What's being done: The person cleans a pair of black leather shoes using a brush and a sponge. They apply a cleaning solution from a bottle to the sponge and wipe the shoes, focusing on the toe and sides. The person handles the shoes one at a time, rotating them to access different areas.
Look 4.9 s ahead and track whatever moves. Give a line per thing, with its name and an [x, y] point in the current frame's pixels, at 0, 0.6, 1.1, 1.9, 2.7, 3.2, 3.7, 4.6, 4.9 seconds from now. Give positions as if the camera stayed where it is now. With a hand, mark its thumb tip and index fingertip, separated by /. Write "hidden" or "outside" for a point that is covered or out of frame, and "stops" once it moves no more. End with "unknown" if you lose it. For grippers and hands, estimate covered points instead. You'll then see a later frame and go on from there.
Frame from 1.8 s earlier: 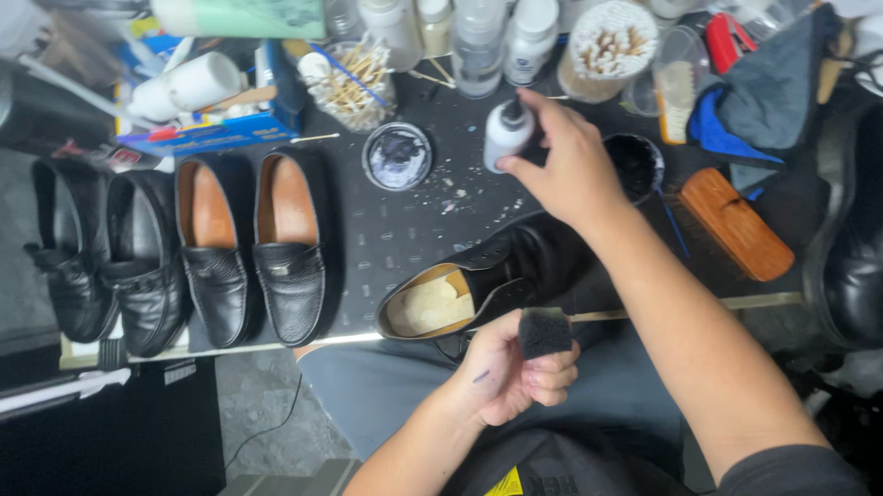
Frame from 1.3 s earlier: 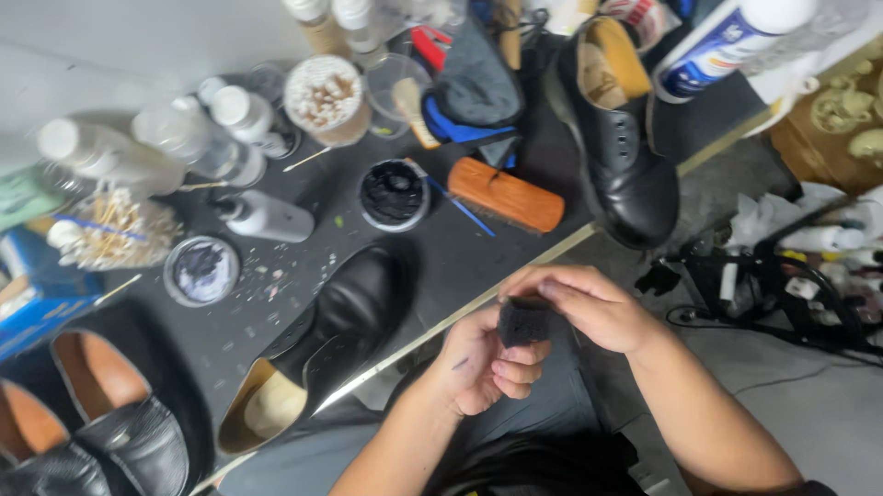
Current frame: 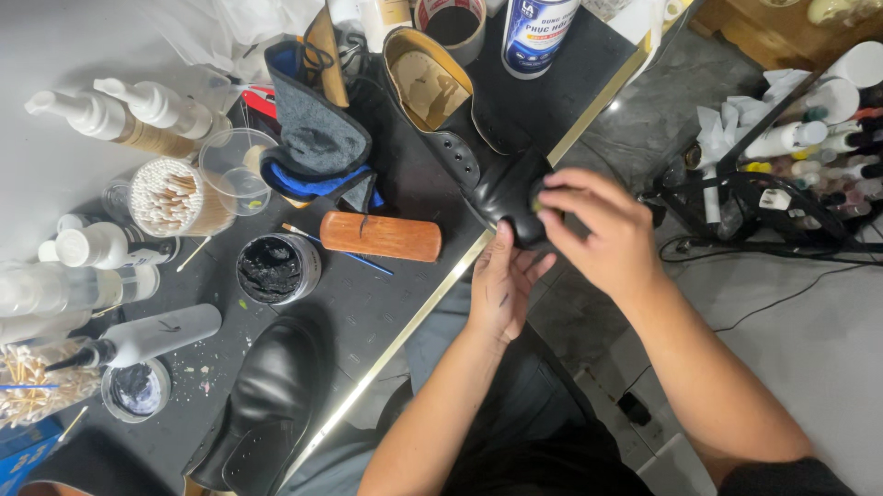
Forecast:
black leather lace-up shoe: [466, 138] [426, 185] [397, 204] [368, 208] [384, 214] [369, 230] [370, 234] [320, 293] [322, 300]
small black and green sponge: [542, 197] [475, 249] [413, 326] [410, 296] [411, 279] [434, 297] [466, 308] [443, 213] [400, 336]
left hand: [500, 226]/[527, 222] [429, 275]/[467, 266] [390, 296]/[432, 278] [358, 296]/[419, 276] [391, 316]/[400, 293] [444, 341]/[374, 300] [449, 334]/[351, 310] [410, 375]/[296, 339] [415, 381]/[298, 344]
right hand: [544, 213]/[548, 196] [480, 264]/[473, 254] [450, 339]/[429, 334] [419, 299]/[411, 297] [422, 280]/[408, 277] [448, 294]/[438, 295] [476, 310]/[474, 302] [463, 228]/[460, 205] [413, 350]/[405, 338]

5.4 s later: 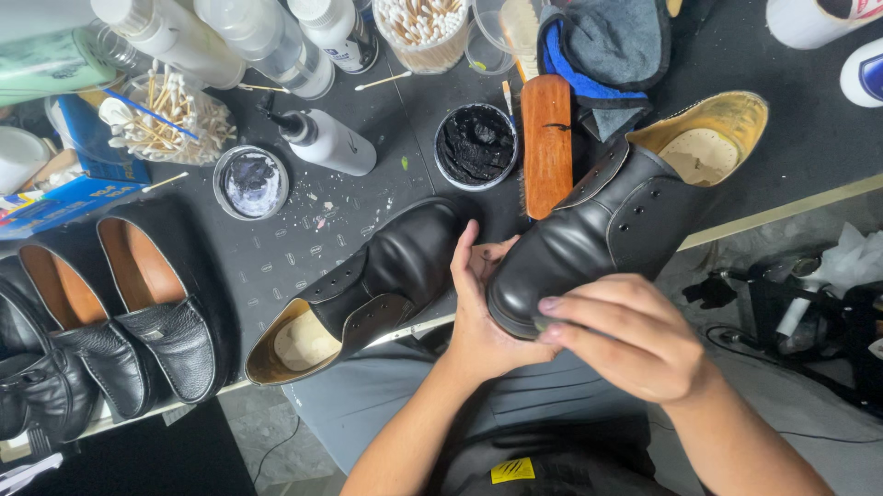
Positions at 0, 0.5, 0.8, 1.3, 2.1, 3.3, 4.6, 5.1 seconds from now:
black leather lace-up shoe: [621, 218] [622, 220] [620, 222] [621, 225] [607, 240] [596, 232] [638, 210] [638, 210]
small black and green sponge: [548, 321] [570, 326] [601, 297] [570, 307] [726, 161] [711, 151] hidden hidden
left hand: [571, 343]/[471, 227] [565, 340]/[474, 222] [567, 341]/[471, 221] [562, 338]/[469, 219] [520, 281]/[495, 230] [580, 353]/[582, 306] [220, 368]/[224, 361] [234, 437]/[222, 372]
right hand: [555, 341]/[555, 322] [588, 333]/[589, 321] [620, 315]/[620, 301] [591, 332]/[590, 314] [733, 188]/[754, 177] [723, 174]/[743, 163] unknown

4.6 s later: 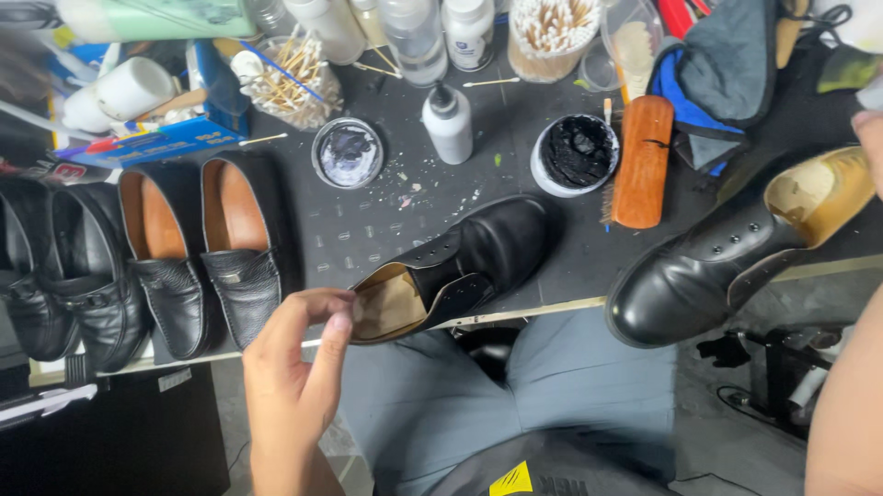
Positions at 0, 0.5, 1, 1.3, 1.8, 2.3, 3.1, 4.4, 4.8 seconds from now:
black leather lace-up shoe: [738, 255] [738, 255] [738, 255] [738, 255] [738, 255] [809, 263] [467, 332] [459, 291] [483, 293]
black leather lace-up shoe: [444, 271] [444, 271] [444, 280] [597, 306] [860, 376] outside outside [856, 227] [833, 214]
left hand: [338, 316]/[337, 312] [320, 390]/[297, 332] [394, 351]/[283, 300] [476, 358]/[376, 250] [752, 366]/[796, 225] [819, 309]/[839, 177] [497, 346]/[392, 272] [462, 335]/[411, 295] [433, 326]/[419, 286]

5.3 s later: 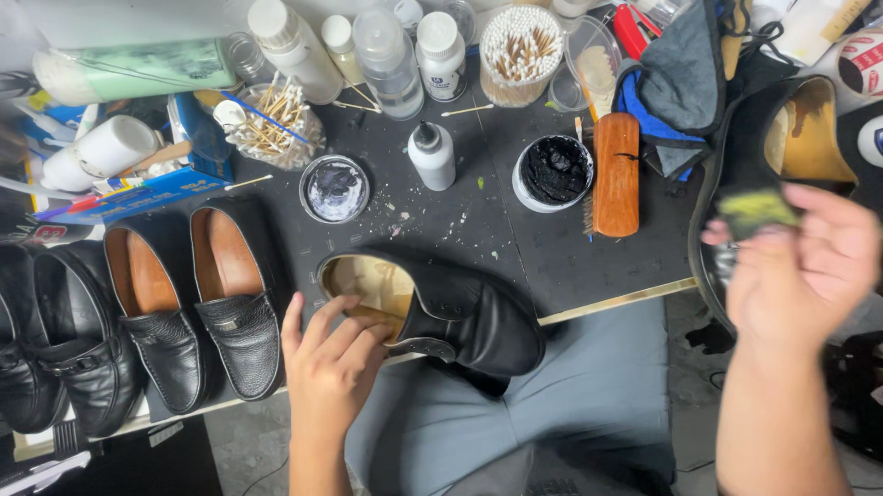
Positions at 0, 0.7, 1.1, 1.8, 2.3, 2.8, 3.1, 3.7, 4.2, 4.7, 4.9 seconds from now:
black leather lace-up shoe: [435, 314] [403, 321] [410, 321] [414, 317] [402, 307] [395, 315] [390, 308] [393, 301] [395, 313] [401, 320] [411, 327]
small black and green sponge: [755, 215] [593, 149] [575, 155] [550, 170] [530, 233] [480, 264] [472, 258] [439, 286] [452, 267] [460, 253] [429, 284]
left hand: [384, 345]/[383, 328] [388, 310]/[372, 332] [401, 315]/[389, 323] [416, 315]/[385, 348] [396, 327]/[401, 334] [414, 338]/[427, 323] [412, 334]/[418, 310] [403, 306]/[410, 286] [417, 319]/[412, 299] [443, 346]/[438, 325] [451, 368]/[446, 338]
right hand: [769, 221]/[783, 192] [601, 180]/[589, 149] [567, 172]/[585, 129] [554, 185]/[547, 160] [535, 247]/[526, 214] [490, 276]/[484, 266] [482, 267]/[477, 256] [455, 282]/[449, 271] [461, 273]/[455, 262] [473, 259]/[468, 250] [454, 288]/[444, 275]

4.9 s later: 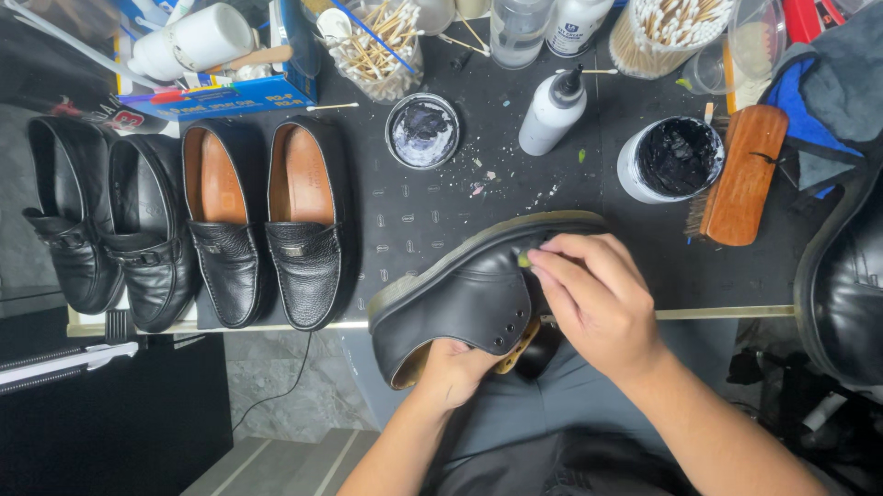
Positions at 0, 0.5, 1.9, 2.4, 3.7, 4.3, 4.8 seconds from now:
black leather lace-up shoe: [476, 296] [472, 300] [484, 308] [487, 304] [449, 289] [464, 284] [466, 282]
small black and green sponge: [526, 258] [517, 277] [503, 282] [526, 252] [496, 241] [558, 235] [517, 252]
left hand: [508, 345]/[507, 314] [469, 344]/[491, 298] [482, 336]/[518, 291] [479, 374]/[515, 300] [455, 308]/[471, 289] [465, 311]/[473, 286] [466, 312]/[474, 281]
right hand: [550, 267]/[547, 252] [533, 290]/[541, 282] [518, 279]/[514, 268] [528, 268]/[521, 256] [510, 246]/[502, 235] [566, 246]/[567, 237] [528, 259]/[530, 245]

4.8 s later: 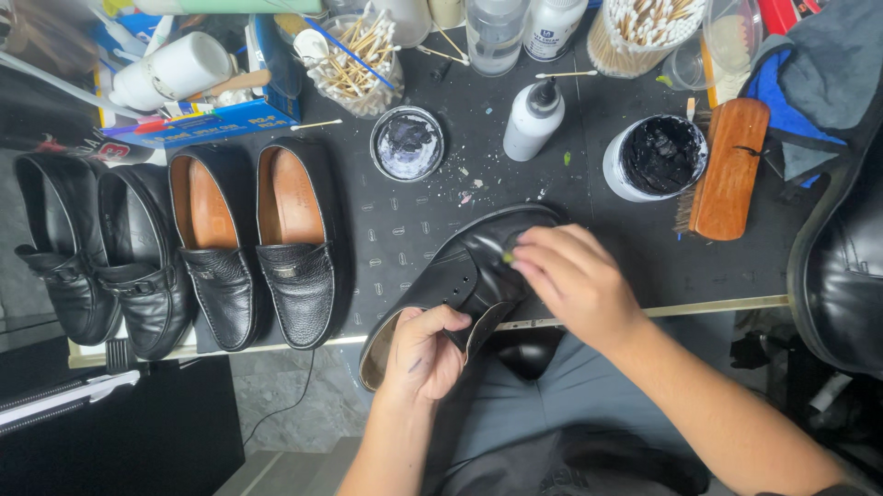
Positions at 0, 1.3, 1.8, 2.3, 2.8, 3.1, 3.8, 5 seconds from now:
small black and green sponge: [510, 255] [517, 301] [530, 275] [549, 261] [541, 211] [497, 211] [489, 237] [559, 221]
left hand: [463, 317]/[471, 285] [454, 314]/[461, 293] [472, 336]/[459, 338] [472, 335]/[455, 346] [477, 341]/[454, 354] [476, 338]/[458, 348] [476, 334]/[451, 355] [459, 330]/[434, 362]
right hand: [522, 262]/[524, 248] [541, 315]/[528, 305] [541, 278]/[543, 273] [556, 273]/[561, 267] [551, 215]/[551, 206] [502, 212]/[499, 205] [512, 250]/[494, 235] [579, 230]/[578, 220]

